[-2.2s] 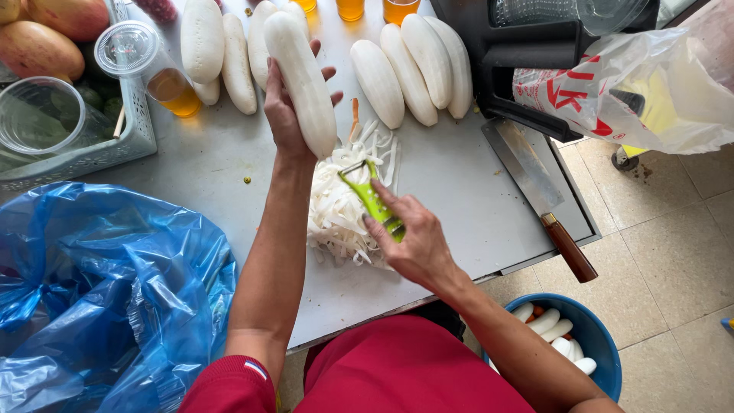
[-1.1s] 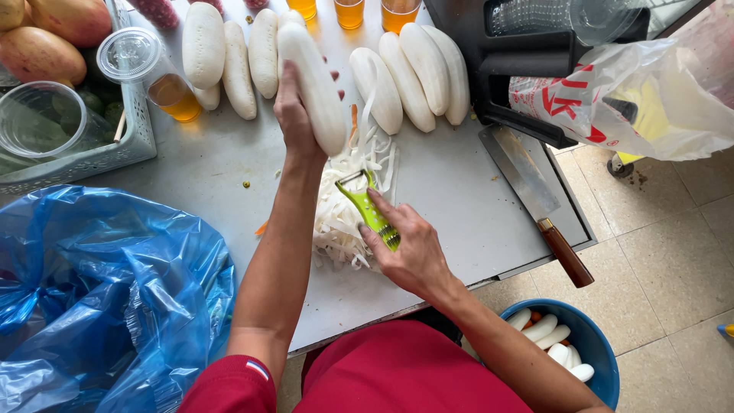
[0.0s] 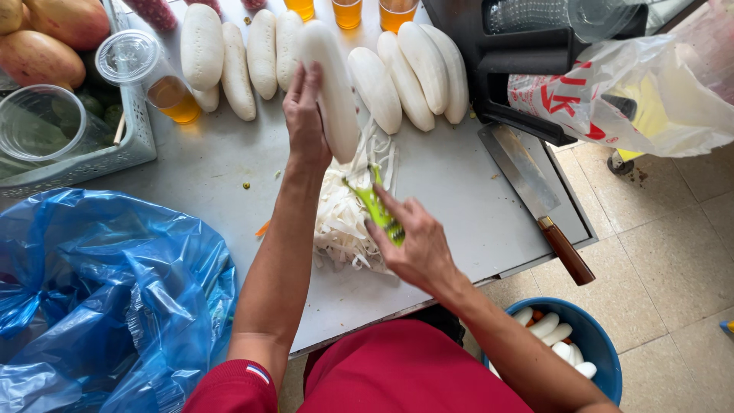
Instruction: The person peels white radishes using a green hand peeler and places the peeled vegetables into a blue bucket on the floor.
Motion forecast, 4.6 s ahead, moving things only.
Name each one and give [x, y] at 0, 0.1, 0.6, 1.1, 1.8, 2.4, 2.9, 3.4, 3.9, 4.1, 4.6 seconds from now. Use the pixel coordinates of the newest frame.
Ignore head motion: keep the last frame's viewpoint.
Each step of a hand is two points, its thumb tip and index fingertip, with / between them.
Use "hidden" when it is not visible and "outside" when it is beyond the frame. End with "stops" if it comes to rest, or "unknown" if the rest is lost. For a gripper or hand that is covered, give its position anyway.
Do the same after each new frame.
green hand peeler: [376, 206] [383, 209] [409, 108] [380, 189] [402, 109] [375, 211] [397, 109] [400, 115] [386, 161] [397, 119] [399, 112]
long white radish: [330, 91] [317, 82] [371, 132] [342, 100] [368, 132] [320, 86] [365, 127] [362, 127] [336, 106] [362, 125] [363, 130]
left hand: [312, 66]/[324, 54] [287, 61]/[314, 51] [365, 111]/[370, 87] [328, 75]/[342, 66] [362, 114]/[369, 89] [287, 65]/[316, 58] [350, 107]/[367, 92] [354, 109]/[359, 87] [309, 82]/[339, 76] [345, 102]/[367, 93] [354, 113]/[364, 92]
right hand: [369, 224]/[379, 181] [374, 227]/[384, 184] [395, 133]/[417, 85] [371, 213]/[380, 167] [388, 133]/[409, 85] [370, 233]/[379, 188] [384, 135]/[404, 88] [388, 145]/[406, 96] [377, 185]/[391, 141] [383, 142]/[403, 96] [389, 141]/[409, 92]

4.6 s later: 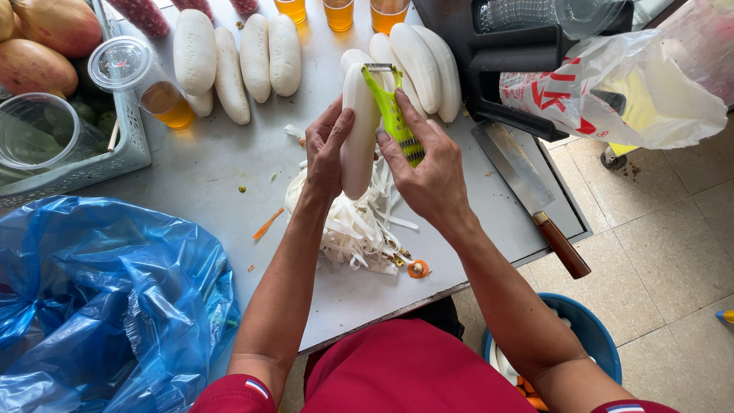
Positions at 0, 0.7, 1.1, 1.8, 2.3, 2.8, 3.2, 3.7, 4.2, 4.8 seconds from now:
green hand peeler: [392, 111] [385, 124] [394, 107] [383, 140] [391, 117] [385, 165] [395, 105] [374, 206] [385, 124] [376, 155]
long white radish: [358, 131] [355, 123] [361, 131] [351, 121] [357, 124] [332, 99] [361, 129] [322, 90] [354, 120] [346, 109]
left hand: [348, 113]/[357, 93] [336, 101]/[353, 86] [347, 113]/[358, 92] [332, 101]/[342, 80] [346, 105]/[347, 76] [304, 70]/[336, 73] [344, 104]/[360, 86] [293, 65]/[318, 69] [333, 90]/[354, 75] [326, 79]/[336, 65]
right hand: [383, 141]/[402, 92] [374, 148]/[393, 99] [382, 131]/[401, 83] [373, 168]/[390, 118] [382, 148]/[399, 98] [376, 192]/[391, 143] [382, 131]/[402, 79] [367, 231]/[376, 184] [375, 152]/[395, 101] [372, 181]/[384, 133]

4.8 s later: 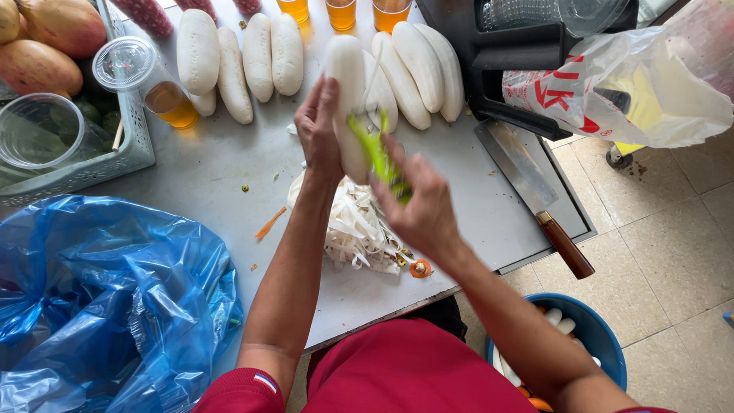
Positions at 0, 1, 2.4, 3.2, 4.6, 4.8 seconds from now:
green hand peeler: [378, 155] [431, 178] [392, 178] [384, 140] [382, 215] [391, 162]
long white radish: [349, 109] [390, 53] [389, 79] stops
thick white radish: [287, 54] [287, 54] [319, 141] [355, 156] [315, 107] [352, 130]
left hand: [329, 79]/[339, 64] [406, 62]/[367, 32] [306, 125]/[329, 123] [339, 135]/[342, 111] [287, 89]/[317, 79] [331, 108]/[344, 89]
right hand: [374, 181]/[387, 133] [421, 195]/[434, 161] [382, 198]/[397, 158] [374, 166]/[390, 119] [377, 235]/[385, 191] [383, 184]/[398, 136]

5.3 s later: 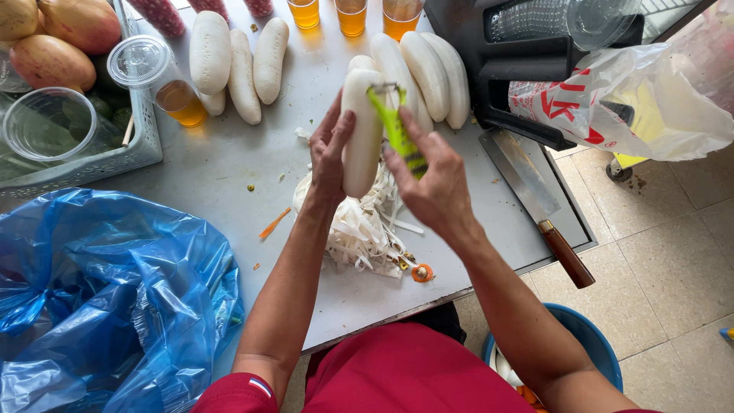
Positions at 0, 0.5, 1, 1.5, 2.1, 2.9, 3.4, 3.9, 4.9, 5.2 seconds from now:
green hand peeler: [396, 127] [393, 158] [405, 118] [391, 193] [405, 117] [397, 145] [411, 116] [394, 184] [383, 204] [399, 145]
thick white radish: [361, 132] [344, 114] [369, 136] [325, 97] [369, 134] [359, 119] [371, 135] [334, 96] [331, 94] [364, 124]
left hand: [346, 111]/[344, 84] [320, 92]/[345, 83] [360, 119]/[365, 94] [296, 77]/[328, 70] [360, 119]/[363, 89] [336, 102]/[363, 93] [362, 120]/[372, 96] [307, 79]/[346, 75] [307, 79]/[336, 72] [352, 110]/[365, 93]
right hand: [386, 162]/[401, 114] [385, 182]/[399, 139] [391, 142]/[411, 93] [383, 215]/[394, 174] [393, 140]/[412, 92] [387, 167]/[404, 121] [398, 138]/[417, 89] [386, 206]/[399, 162] [375, 227]/[387, 182] [388, 168]/[406, 121]

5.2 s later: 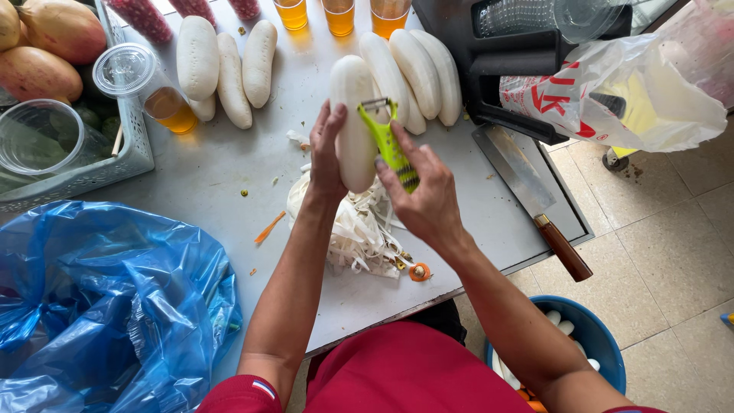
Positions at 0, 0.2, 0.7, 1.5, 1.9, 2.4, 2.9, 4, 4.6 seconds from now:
green hand peeler: [389, 143] [397, 115] [377, 190] [394, 113] [375, 195] [388, 130] [390, 122] [388, 123] [385, 139]
thick white radish: [353, 123] [363, 134] [332, 106] [361, 135] [325, 103] [355, 131] [355, 133] [353, 133] [350, 124]
left hand: [340, 109]/[353, 92] [356, 123]/[362, 94] [316, 91]/[328, 76] [352, 123]/[354, 90] [307, 88]/[316, 71] [339, 114]/[348, 89] [345, 120]/[339, 86] [344, 119]/[351, 96] [329, 106]/[351, 90]
right hand: [378, 167]/[395, 119] [387, 138]/[405, 88] [370, 213]/[380, 165] [386, 137]/[402, 88] [366, 218]/[376, 172] [377, 153]/[395, 107] [385, 154]/[401, 106] [383, 151]/[397, 106] [376, 163]/[392, 115]

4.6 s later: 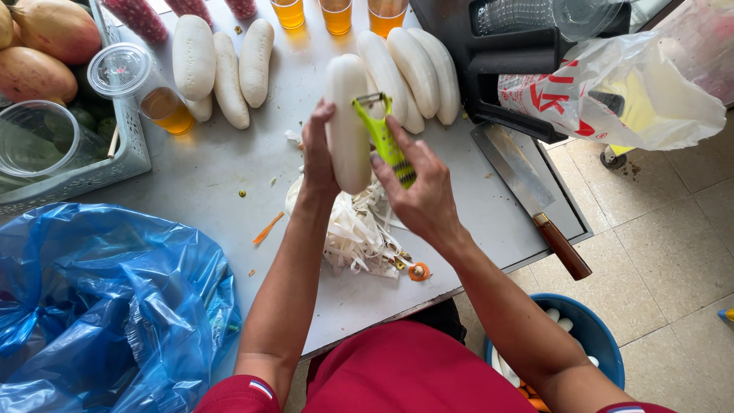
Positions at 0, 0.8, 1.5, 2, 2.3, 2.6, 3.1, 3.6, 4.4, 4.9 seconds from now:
green hand peeler: [383, 139] [372, 209] [390, 119] [371, 214] [384, 146] [389, 118] [379, 222] [406, 195] [394, 179] [382, 173]
thick white radish: [349, 124] [319, 99] [358, 140] [316, 101] [345, 128] [356, 140] [312, 94] [329, 101] [330, 94] [330, 94]
stubby white radish: [193, 57] [193, 57] [193, 57] [193, 57] [193, 57] [193, 57] [193, 57] [193, 57] [193, 37] [298, 91]
left hand: [327, 106]/[349, 90] [294, 85]/[316, 77] [341, 120]/[363, 100] [289, 84]/[315, 73] [321, 105]/[354, 96] [338, 118]/[363, 102] [279, 76]/[309, 64] [331, 79]/[295, 80] [220, 53]/[170, 15] [291, 85]/[315, 87]
right hand: [374, 163]/[391, 115] [368, 230]/[374, 184] [380, 143]/[395, 93] [368, 233]/[375, 189] [374, 170]/[389, 122] [378, 145]/[395, 94] [374, 242]/[381, 201] [399, 213]/[409, 176] [386, 198]/[395, 163] [372, 192]/[382, 149]

